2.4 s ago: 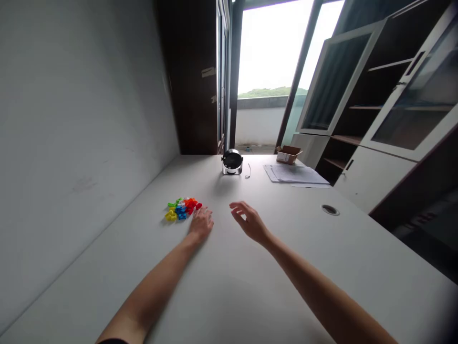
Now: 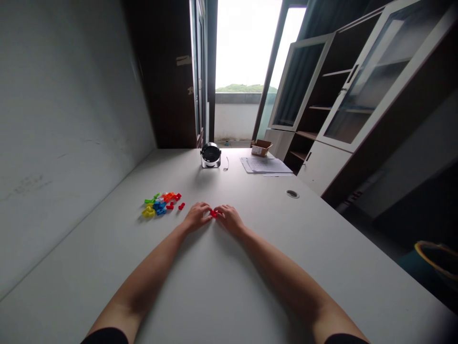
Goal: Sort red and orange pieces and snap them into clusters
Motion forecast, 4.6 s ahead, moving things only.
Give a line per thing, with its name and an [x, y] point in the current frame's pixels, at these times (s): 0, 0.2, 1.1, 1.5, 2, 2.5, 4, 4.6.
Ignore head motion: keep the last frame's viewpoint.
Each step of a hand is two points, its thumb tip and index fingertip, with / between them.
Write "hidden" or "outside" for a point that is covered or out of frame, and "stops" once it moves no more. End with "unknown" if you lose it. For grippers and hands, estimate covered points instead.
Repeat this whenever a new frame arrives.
red plastic ring piece: [214, 214] [214, 214] [209, 212] [223, 201] [230, 196] [231, 195] [229, 194] [225, 194]
red plastic screw piece: [182, 206] [182, 206] [182, 206] hidden hidden hidden [197, 205] [196, 206]
red plastic screw piece: [170, 206] [170, 206] [170, 206] [170, 206] [179, 203] stops
left hand: [212, 217]/[213, 214] [214, 217]/[213, 215] [209, 209]/[208, 211] [197, 204]/[196, 206] [200, 208]/[200, 205] [194, 209]/[200, 204] [196, 207]/[198, 204] [194, 206]/[195, 204]
right hand: [216, 214]/[214, 213] [216, 213]/[214, 212] [214, 219]/[208, 216] [223, 208]/[220, 204] [229, 204]/[227, 199] [228, 206]/[229, 198] [230, 206]/[227, 203] [229, 203]/[226, 196]

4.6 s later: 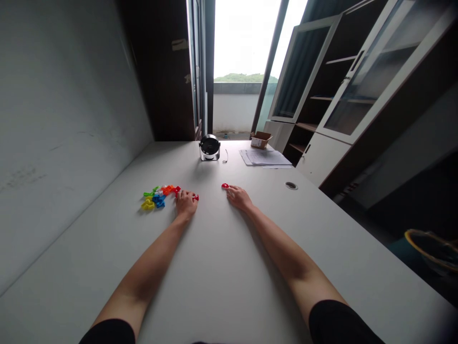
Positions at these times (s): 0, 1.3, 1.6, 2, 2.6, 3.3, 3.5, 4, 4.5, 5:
red plastic screw piece: [196, 198] [198, 197] [199, 197] [208, 202] [211, 203] stops
left hand: [195, 199]/[195, 196] [198, 199]/[198, 197] [197, 200]/[199, 195] [206, 204]/[208, 203] [209, 203]/[212, 197] [211, 203]/[214, 203] [211, 202]/[213, 203] [212, 205]/[213, 201] [212, 203]/[213, 203] [212, 203]/[213, 205]
right hand: [229, 195]/[226, 188] [230, 197]/[228, 188] [221, 198]/[217, 197] [218, 204]/[214, 199] stops

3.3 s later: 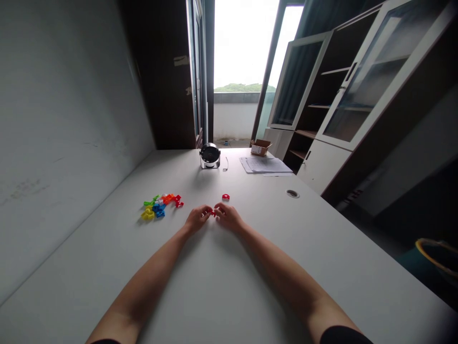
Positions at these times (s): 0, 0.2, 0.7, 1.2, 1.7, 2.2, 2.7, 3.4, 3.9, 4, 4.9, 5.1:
red plastic screw piece: [213, 213] [213, 212] [213, 210] [214, 210] [214, 211] [214, 210] [223, 201] [231, 202] [229, 199] stops
red plastic screw piece: [180, 204] [180, 204] [180, 204] [180, 204] [180, 204] [180, 204] [180, 204] [180, 204] [180, 204] [180, 204] [192, 208] [196, 209]
left hand: [211, 213]/[213, 213] [210, 212]/[212, 212] [211, 215]/[213, 211] [211, 213]/[213, 213] [212, 213]/[213, 215] [212, 212]/[212, 216] [210, 211]/[213, 212] [210, 213]/[213, 213] [210, 214]/[213, 213] [209, 213]/[212, 213] [191, 209]/[194, 204] [196, 209]/[199, 206]
right hand: [216, 211]/[215, 211] [215, 215]/[214, 209] [217, 213]/[215, 212] [215, 213]/[214, 210] [216, 212]/[215, 208] [217, 212]/[214, 206] [228, 205]/[226, 201] [232, 202]/[233, 203] [231, 204]/[228, 200] [230, 204]/[227, 200] [221, 209]/[217, 210] [218, 211]/[214, 213]

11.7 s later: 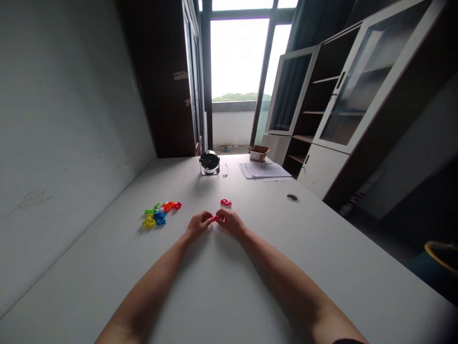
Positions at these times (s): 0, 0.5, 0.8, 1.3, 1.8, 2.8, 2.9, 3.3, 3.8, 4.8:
red plastic screw piece: [215, 219] [218, 215] [218, 212] [222, 208] stops
red plastic screw piece: [178, 205] [178, 205] [178, 205] [178, 205] [178, 205] [178, 205] [178, 205] [178, 205] [181, 203] [195, 214]
left hand: [213, 219]/[213, 219] [211, 220]/[213, 214] [211, 220]/[214, 217] [211, 219]/[214, 217] [212, 219]/[214, 218] [211, 219]/[214, 218] [209, 218]/[211, 218] [185, 211]/[184, 208] [188, 213]/[186, 205] [196, 216]/[197, 210]
right hand: [218, 220]/[217, 218] [222, 216]/[221, 217] [222, 214]/[222, 215] [220, 218]/[218, 211] [224, 214]/[224, 208] [220, 216]/[220, 211] [220, 217]/[219, 212] [221, 218]/[220, 215] stops

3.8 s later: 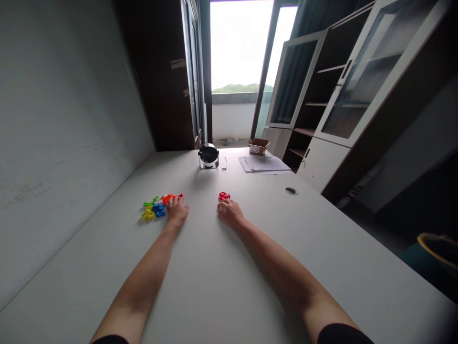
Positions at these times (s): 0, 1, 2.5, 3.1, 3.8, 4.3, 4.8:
red plastic screw piece: [180, 196] [193, 206] [212, 210] stops
left hand: [186, 206]/[184, 198] [195, 208]/[196, 202] [212, 210]/[212, 209] [211, 212]/[213, 206] [211, 210]/[213, 215] [209, 211]/[211, 214] [207, 209]/[209, 213]

